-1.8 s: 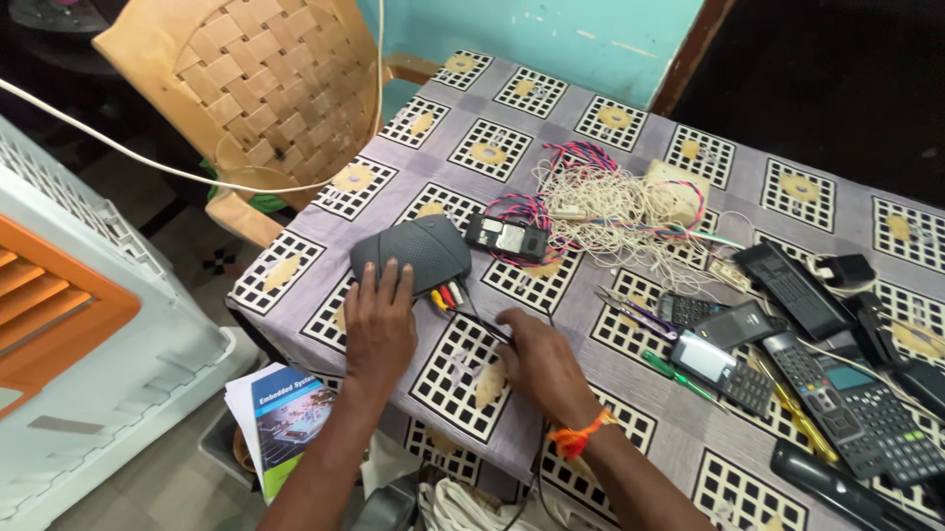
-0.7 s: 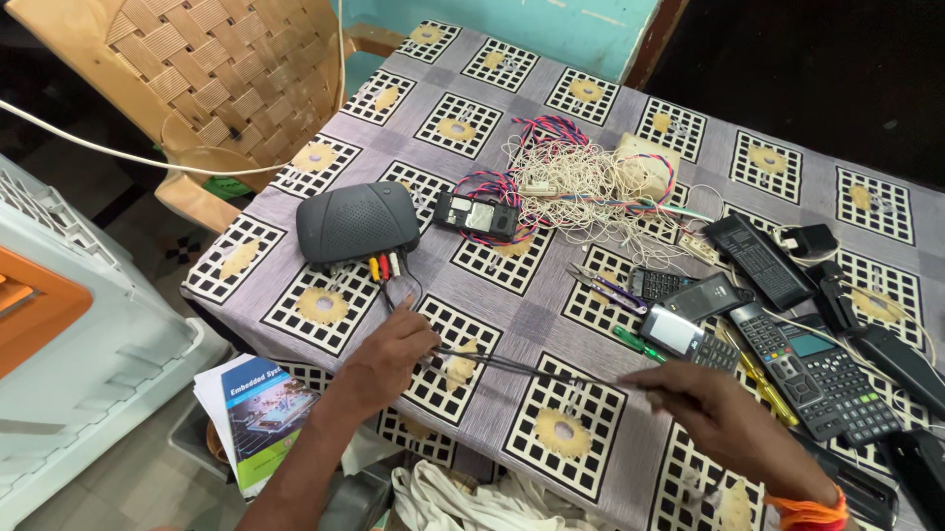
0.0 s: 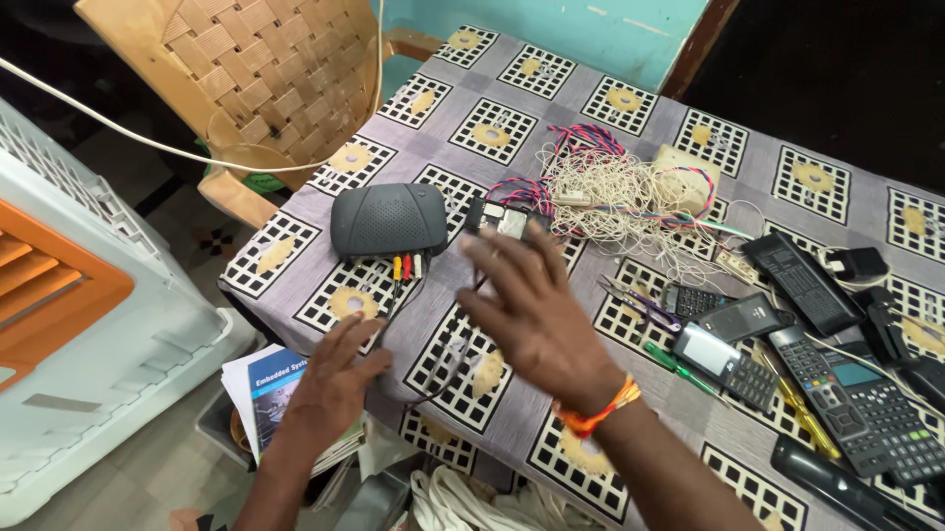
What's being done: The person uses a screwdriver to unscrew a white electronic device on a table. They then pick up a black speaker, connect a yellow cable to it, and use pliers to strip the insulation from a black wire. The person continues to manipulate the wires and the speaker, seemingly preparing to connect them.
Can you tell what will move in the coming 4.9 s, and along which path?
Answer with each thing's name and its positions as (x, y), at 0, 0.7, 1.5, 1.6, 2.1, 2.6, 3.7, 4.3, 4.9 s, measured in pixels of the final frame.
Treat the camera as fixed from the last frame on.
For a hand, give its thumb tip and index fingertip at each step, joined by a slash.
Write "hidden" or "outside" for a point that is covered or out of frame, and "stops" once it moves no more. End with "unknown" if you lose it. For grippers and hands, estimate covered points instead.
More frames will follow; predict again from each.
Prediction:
dark grey set-top box: (388, 218) (388, 218) (378, 235) (390, 229) stops
black AV cable with coloured plugs: (387, 327) (265, 282) (293, 288) stops
black phone with open back: (506, 221) (506, 221) (506, 221) (506, 221) (515, 226) (568, 260) (619, 355) (623, 361) (610, 360)
green screwdriver: (676, 367) (676, 367) (676, 367) (676, 367) (676, 367) (676, 367) (676, 367) (670, 350) (758, 329)
purple thread snips: (641, 305) (641, 305) (641, 305) (641, 305) (641, 305) (641, 305) (655, 291) (647, 284) (647, 284)
black Jio keypad phone: (723, 366) (723, 366) (723, 366) (723, 366) (723, 366) (723, 366) (748, 340) (707, 388) (707, 388)
left hand: (364, 370)/(383, 356) (254, 293)/(275, 284) (391, 296)/(350, 198) (409, 291)/(368, 195) (491, 263)/(497, 207) (551, 288)/(567, 243) (631, 292)/(638, 276) (599, 344)/(621, 318) (590, 328)/(626, 315)
right hand: (484, 307)/(463, 296) (478, 468)/(464, 452) (595, 375)/(590, 363) (605, 372)/(601, 360) (635, 356)/(633, 344) (751, 331)/(756, 323) (742, 371)/(756, 339) (681, 364)/(687, 352) (735, 330)/(733, 315)

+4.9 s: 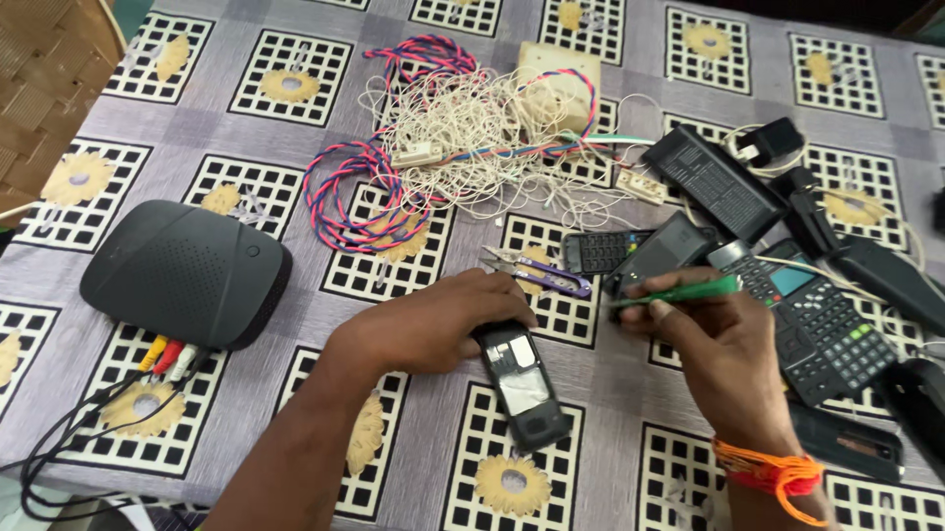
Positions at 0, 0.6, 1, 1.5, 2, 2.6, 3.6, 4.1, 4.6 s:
black phone back cover: (661, 252) (661, 252) (661, 252) (661, 252) (661, 252) (632, 286) (628, 285) (625, 279) (567, 288)
green screwdriver: (687, 291) (599, 296) (599, 315) (753, 276) (693, 278) (676, 267) (669, 265) (715, 248) (634, 296)
purple thread snips: (539, 273) (538, 273) (526, 267) (550, 278) (502, 233) (556, 227) (558, 226) (511, 233) (511, 233)
left hand: (486, 353)/(526, 323) (499, 277)/(507, 252) (486, 269)/(474, 245) (504, 293)/(498, 263) (470, 249)/(467, 227) (508, 280)/(527, 259) (516, 279)/(525, 265) (525, 286)/(529, 276) (517, 265)/(529, 252)
right hand: (660, 305)/(653, 282) (609, 323)/(601, 316) (601, 337)/(599, 322) (735, 275)/(744, 266) (679, 289)/(690, 268) (672, 282)/(699, 255) (649, 278)/(685, 244) (691, 262)/(690, 253) (609, 314)/(623, 293)

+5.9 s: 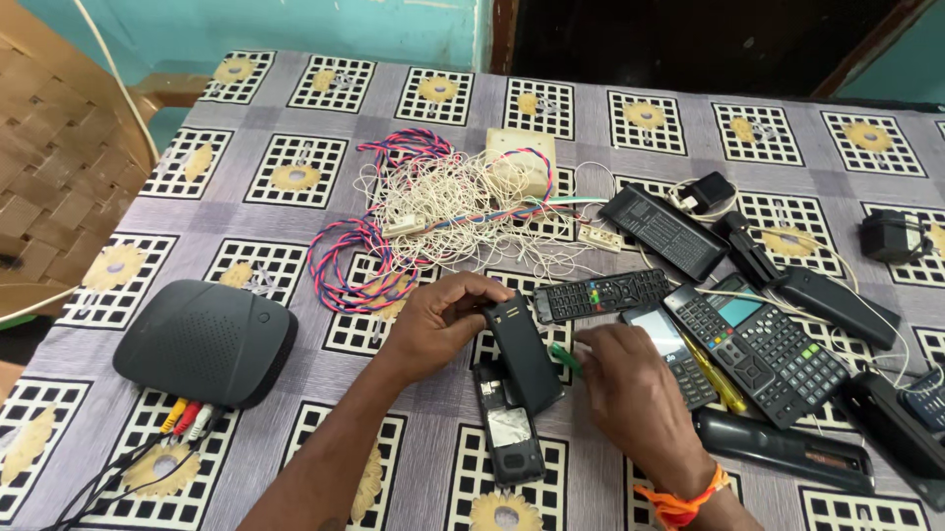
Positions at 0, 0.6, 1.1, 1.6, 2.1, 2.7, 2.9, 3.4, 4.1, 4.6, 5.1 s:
black phone with open back: (508, 425) (508, 425) (512, 413) (524, 404) (531, 387) (505, 387) (507, 390) (506, 389) (510, 386) stops
black phone back cover: (523, 353) (569, 328) (589, 311) (595, 303) (600, 302) (515, 374) stops
green screwdriver: (567, 360) (575, 349) (581, 340) stops
left hand: (486, 324)/(501, 298) (486, 347)/(504, 316) (481, 413)/(523, 348) (561, 446)/(491, 387) (500, 411)/(517, 353) (461, 389)/(483, 334) (461, 391)/(482, 335) (459, 393)/(485, 337) (464, 389)/(488, 334) stops
right hand: (577, 358)/(579, 339) (581, 365)/(589, 303) (607, 347)/(609, 292) (601, 340)/(620, 286) (603, 344)/(621, 286) (526, 410)/(538, 352) (521, 416)/(533, 359) stops

